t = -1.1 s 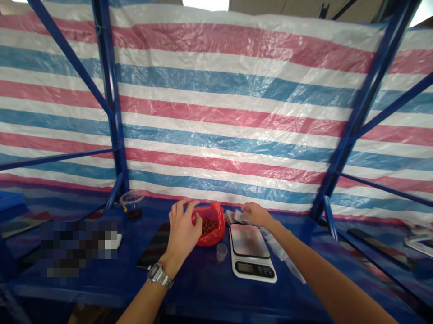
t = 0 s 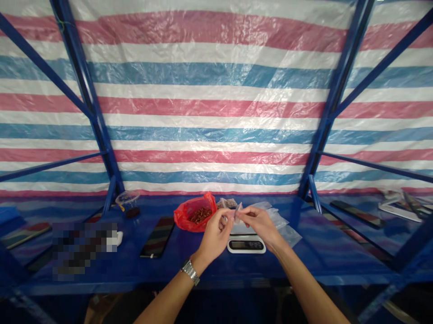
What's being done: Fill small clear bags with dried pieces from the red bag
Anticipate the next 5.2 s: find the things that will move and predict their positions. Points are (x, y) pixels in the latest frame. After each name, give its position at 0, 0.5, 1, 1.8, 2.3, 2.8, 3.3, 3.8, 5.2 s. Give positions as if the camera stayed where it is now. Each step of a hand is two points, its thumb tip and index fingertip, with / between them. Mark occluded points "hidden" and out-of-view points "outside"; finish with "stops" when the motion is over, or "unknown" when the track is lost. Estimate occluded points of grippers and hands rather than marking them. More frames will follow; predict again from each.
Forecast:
small clear zip bag: (235, 216) (231, 219) (221, 207) (199, 203) (197, 201) (195, 200) (218, 206) (273, 205) (261, 207)
left hand: (233, 217)/(235, 214) (232, 215)/(229, 222) (216, 202)/(216, 203) (205, 208)/(197, 193) unknown
right hand: (236, 211)/(237, 217) (229, 221)/(232, 226) (228, 207)/(229, 205) (212, 207)/(213, 196) (230, 207)/(229, 202) (232, 207)/(231, 201) (219, 214)/(221, 200) (277, 207)/(281, 196) (224, 199)/(228, 202)

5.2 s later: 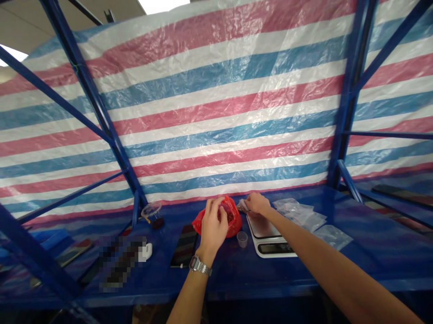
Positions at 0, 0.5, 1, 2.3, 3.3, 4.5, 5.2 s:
small clear zip bag: (242, 206) (243, 203) hidden (262, 227) (264, 225) (249, 219) (221, 209)
left hand: (221, 207)/(226, 199) (224, 210)/(231, 202) (226, 212)/(234, 204) (251, 222)/(249, 229) (249, 218)/(249, 226) (238, 221)/(242, 208) (226, 210)/(221, 205)

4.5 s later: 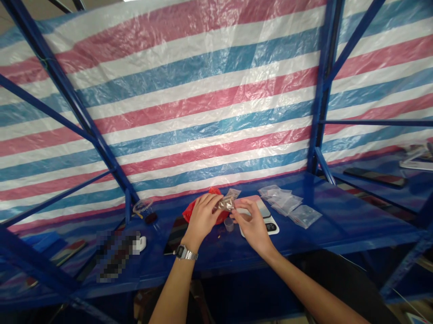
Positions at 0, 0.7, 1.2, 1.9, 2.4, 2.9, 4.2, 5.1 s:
small clear zip bag: (225, 204) (205, 199) (206, 199) (205, 199) (204, 199) (199, 199) (246, 175) (281, 192)
left hand: (223, 209)/(226, 197) (212, 201)/(208, 197) (212, 200)/(206, 193) (212, 204)/(205, 193) (211, 202)/(204, 193) (206, 203)/(200, 193) (205, 199)/(200, 187) (201, 197)/(203, 191)
right hand: (233, 211)/(240, 202) (235, 210)/(239, 202) (233, 216)/(231, 211) (220, 235)/(217, 238) (208, 245)/(206, 248) (213, 208)/(209, 206) (256, 176)/(255, 176) (247, 190)/(242, 191)

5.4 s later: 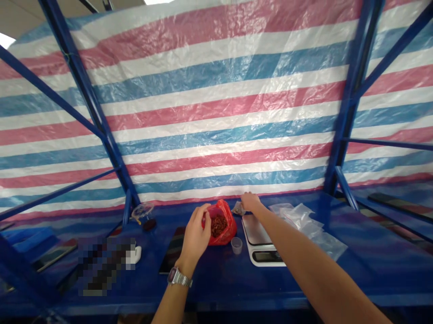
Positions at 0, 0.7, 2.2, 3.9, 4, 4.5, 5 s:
small clear zip bag: (244, 211) (252, 219) (209, 219) (217, 215) (217, 213) stops
left hand: (208, 213)/(212, 206) (238, 220)/(237, 210) (205, 220)/(213, 203) unknown

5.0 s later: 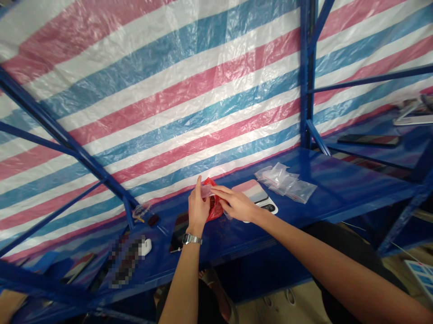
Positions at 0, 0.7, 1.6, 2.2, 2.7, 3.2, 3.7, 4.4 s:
red plastic bag of dried pieces: (213, 203) (213, 203) (213, 203) (213, 203) (204, 202) (209, 204) stops
small clear zip bag: (206, 191) (252, 165) (262, 174) (267, 174) stops
left hand: (206, 196)/(199, 176) (208, 195)/(200, 178) (232, 219)/(234, 203) (195, 198)/(195, 193) (199, 205)/(194, 200) (212, 214)/(210, 199) (190, 223)/(176, 214) (189, 225)/(173, 214)
right hand: (222, 201)/(208, 191) (258, 167)/(259, 160) (260, 176)/(263, 178) (250, 187)/(252, 189) (253, 182)/(256, 185) (264, 192)/(267, 195) (276, 190)/(279, 192) (266, 194)/(271, 196)

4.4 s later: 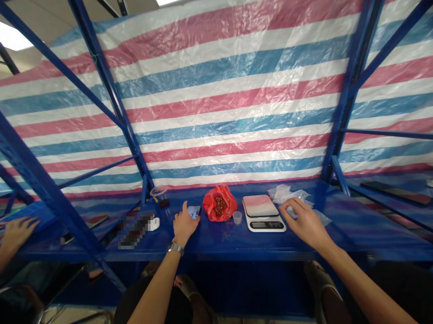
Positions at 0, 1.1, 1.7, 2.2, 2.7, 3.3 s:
left hand: (198, 216)/(186, 202) (215, 212)/(210, 205) (218, 199)/(213, 194) (217, 205)/(210, 197) unknown
right hand: (281, 208)/(284, 212) (282, 214)/(284, 216) (284, 215)/(287, 220) (285, 215)/(287, 220) (285, 215)/(287, 220) (251, 204)/(252, 203)

